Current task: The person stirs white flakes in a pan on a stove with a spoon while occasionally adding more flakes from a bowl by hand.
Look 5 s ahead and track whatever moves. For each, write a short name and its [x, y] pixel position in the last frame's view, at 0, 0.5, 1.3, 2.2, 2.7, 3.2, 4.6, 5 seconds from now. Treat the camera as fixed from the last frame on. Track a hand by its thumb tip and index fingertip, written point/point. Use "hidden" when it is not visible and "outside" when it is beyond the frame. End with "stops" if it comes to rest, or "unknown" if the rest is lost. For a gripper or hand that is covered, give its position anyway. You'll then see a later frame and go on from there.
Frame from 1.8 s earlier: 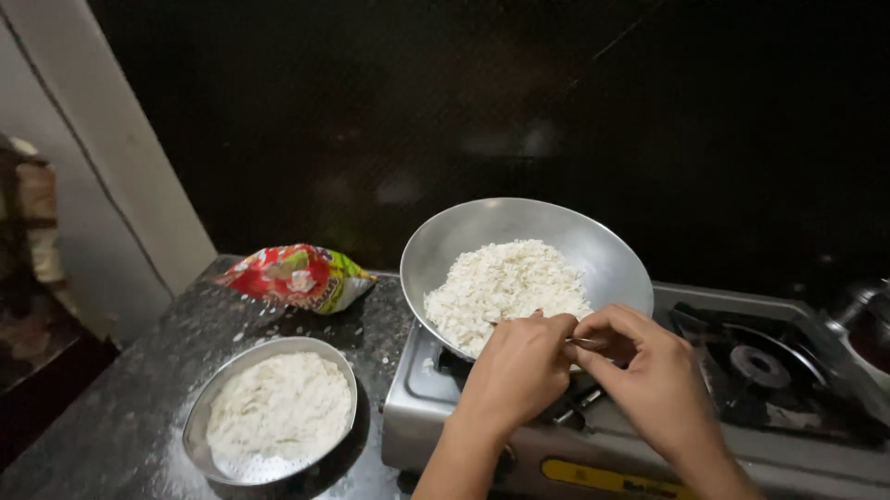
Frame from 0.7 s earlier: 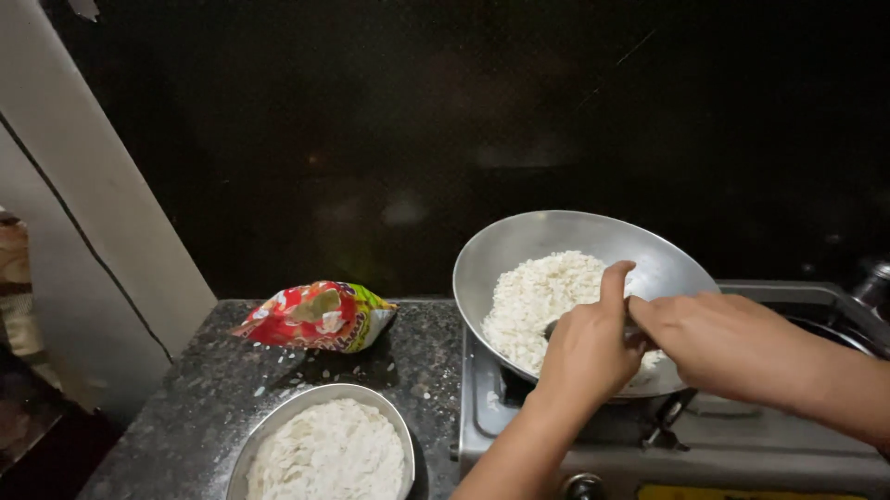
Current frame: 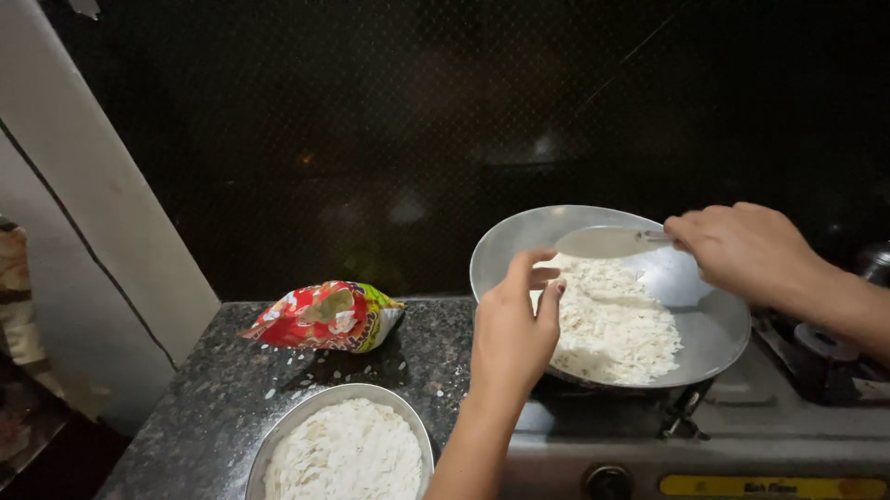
steel serving spoon: [629, 240] [628, 240] [598, 321] [582, 318] [614, 279] [619, 216] [585, 281] [684, 267]
left hand: [556, 282]/[549, 255] [535, 285]/[537, 266] [508, 298]/[519, 269] [495, 301]/[505, 270] [497, 304]/[507, 272] [500, 303]/[507, 274] [494, 306]/[504, 275] [499, 306]/[512, 278]
right hand: [704, 245]/[680, 237] [666, 246]/[639, 226] [625, 313]/[629, 309] [612, 312]/[608, 309] [659, 281]/[648, 273] [664, 227]/[638, 203] [628, 270]/[627, 266] [730, 259]/[724, 244]

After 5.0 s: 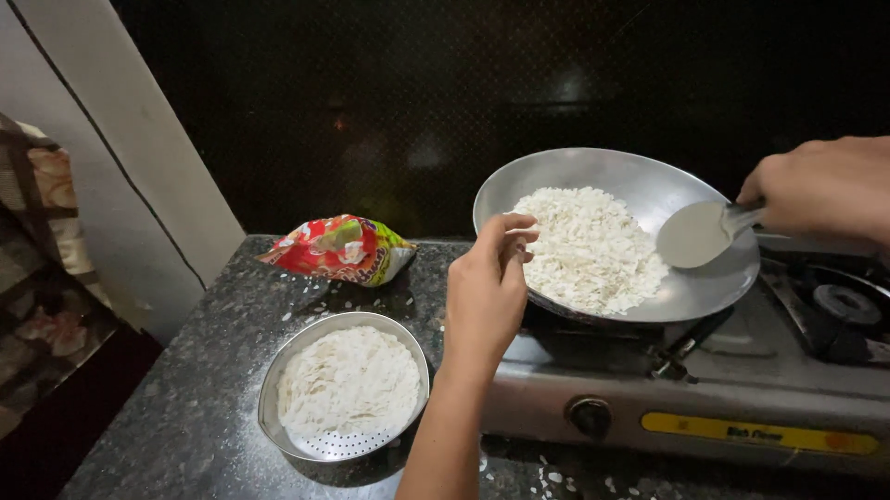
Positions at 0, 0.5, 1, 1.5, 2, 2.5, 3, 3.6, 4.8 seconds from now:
steel serving spoon: [715, 228] [584, 179] [621, 179] [603, 208] [624, 235] [627, 186] [620, 263] [579, 222] [598, 200]
left hand: [512, 247]/[528, 220] [498, 253]/[510, 225] [494, 250]/[506, 224] [499, 253]/[511, 223] [502, 250]/[516, 224] [504, 249]/[513, 223] [505, 250]/[513, 221] [497, 245]/[510, 216] [498, 246]/[510, 221]
right hand: [767, 221]/[763, 206] [634, 177]/[618, 171] [693, 161]/[657, 166] [659, 198]/[628, 188] [683, 213]/[656, 209] [690, 195]/[658, 178] [647, 260]/[651, 261] [625, 233]/[613, 234] [682, 194]/[641, 186]

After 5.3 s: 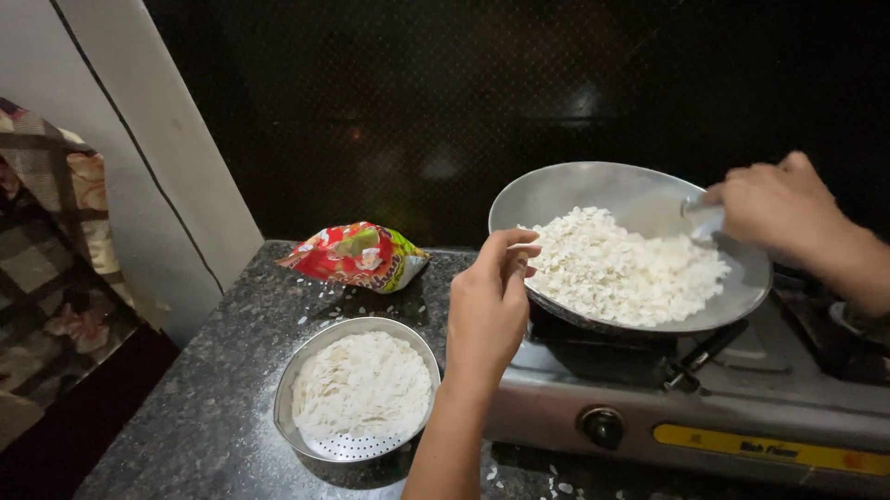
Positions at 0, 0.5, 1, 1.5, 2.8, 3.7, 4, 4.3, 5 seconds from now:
steel serving spoon: [676, 214] [607, 270] [626, 239] [734, 241] [621, 216] [633, 275] [632, 222] [579, 258] [642, 264]
right hand: [718, 237]/[704, 215] [641, 267]/[654, 284] [664, 240]/[668, 255] [777, 229]/[784, 221] [678, 207]/[654, 193] [682, 272]/[680, 263] [673, 235]/[673, 250] [632, 259]/[614, 252] [715, 269]/[683, 255]

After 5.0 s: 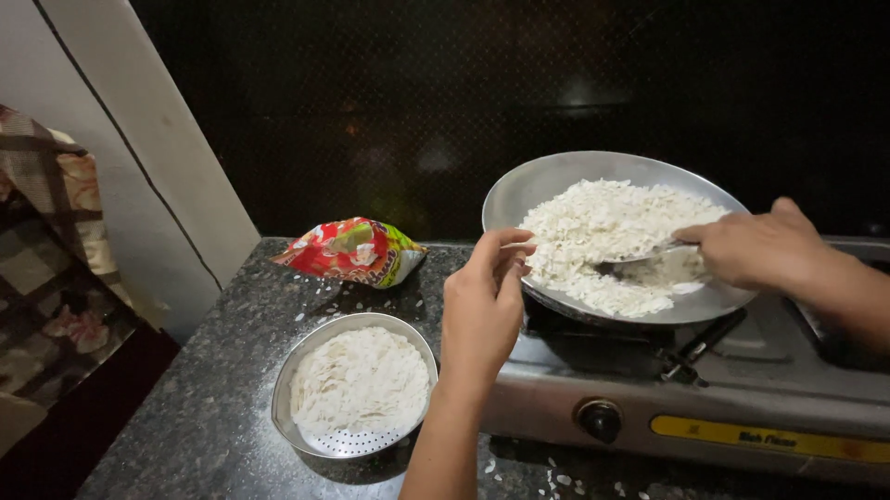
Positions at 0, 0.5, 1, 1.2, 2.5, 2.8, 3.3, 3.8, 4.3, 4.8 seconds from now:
steel serving spoon: [642, 256] [631, 186] [686, 220] [667, 280] [687, 241] [707, 197] [585, 219] [620, 257] [687, 208] [622, 248]
left hand: [517, 263]/[523, 235] [515, 263]/[522, 235] [510, 262]/[522, 232] [514, 261]/[525, 231] [527, 266]/[539, 237] [526, 264]/[536, 237] [520, 267]/[534, 237] [528, 267]/[541, 237] [526, 268]/[541, 239] [528, 271]/[547, 241]
right hand: [717, 260]/[685, 246] [710, 190]/[667, 181] [749, 221]/[724, 202] [731, 274]/[718, 265] [763, 248]/[756, 234] [764, 200]/[759, 186] [642, 215]/[627, 200] [717, 210]/[710, 201] [762, 206]/[769, 196] [710, 229]/[712, 220]

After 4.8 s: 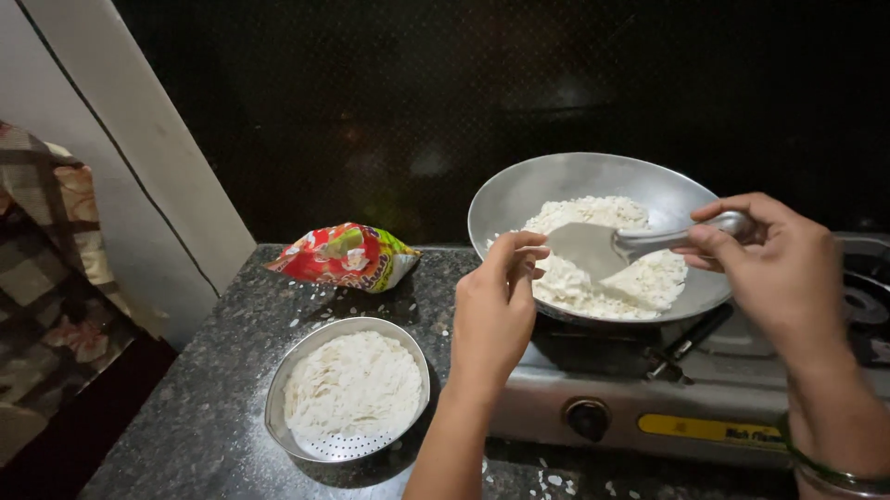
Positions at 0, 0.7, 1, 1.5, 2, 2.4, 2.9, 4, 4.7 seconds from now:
steel serving spoon: [615, 246] [640, 184] [644, 203] [664, 172] [614, 277] [631, 210] [604, 283] [639, 174] [623, 198]
left hand: [520, 269]/[539, 240] [518, 264]/[533, 239] [520, 268]/[534, 240] [516, 268]/[533, 237] [512, 272]/[527, 241] [513, 274]/[526, 244] [507, 264]/[520, 240] [495, 262]/[508, 240] [492, 267]/[507, 245]
right hand: [700, 225]/[702, 216] [697, 173]/[703, 162] [693, 208]/[686, 183] [725, 181]/[689, 153] [649, 276]/[649, 275] [659, 221]/[658, 228] [637, 282]/[625, 275] [698, 183]/[670, 167] [705, 181]/[667, 183]

